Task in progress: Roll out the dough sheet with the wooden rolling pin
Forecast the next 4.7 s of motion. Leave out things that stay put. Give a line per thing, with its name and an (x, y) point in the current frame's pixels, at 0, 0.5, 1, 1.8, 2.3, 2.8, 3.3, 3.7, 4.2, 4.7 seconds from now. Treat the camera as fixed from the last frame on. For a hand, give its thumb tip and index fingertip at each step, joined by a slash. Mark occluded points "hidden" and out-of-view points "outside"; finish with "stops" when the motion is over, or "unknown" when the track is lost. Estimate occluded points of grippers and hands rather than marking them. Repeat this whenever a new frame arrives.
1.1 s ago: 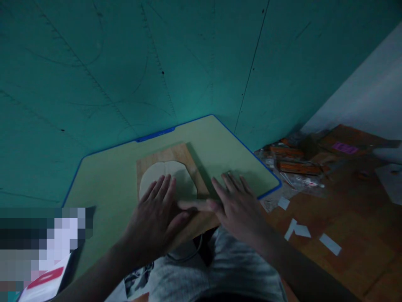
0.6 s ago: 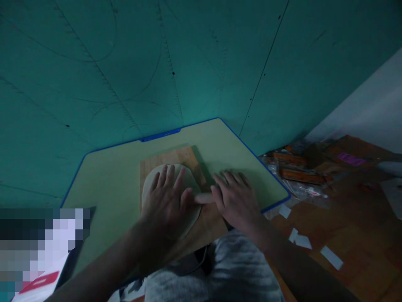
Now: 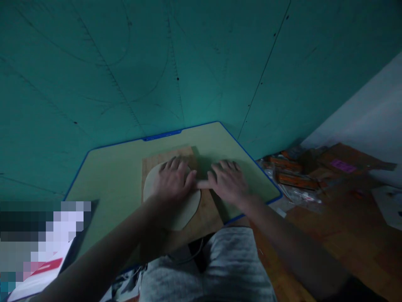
wooden rolling pin: (202, 184) (201, 170) (200, 192) (195, 181) (177, 171) (191, 178) (174, 169) (191, 181) (184, 198) (168, 194)
left hand: (193, 170)/(187, 161) (191, 150)/(189, 146) (198, 216)/(194, 185) (196, 210)/(195, 183) (168, 175)/(164, 161) (199, 206)/(193, 177) (164, 164)/(158, 155) (176, 208)/(182, 185) (153, 219)/(164, 203) (152, 181)/(156, 178)
right hand: (209, 173)/(213, 168) (209, 149)/(212, 152) (204, 191)/(208, 172) (202, 166)/(201, 159) (175, 141)/(176, 144) (195, 164)/(194, 158) (176, 139)/(176, 140) (200, 175)/(205, 175) (203, 195)/(205, 191) (175, 186)/(180, 182)

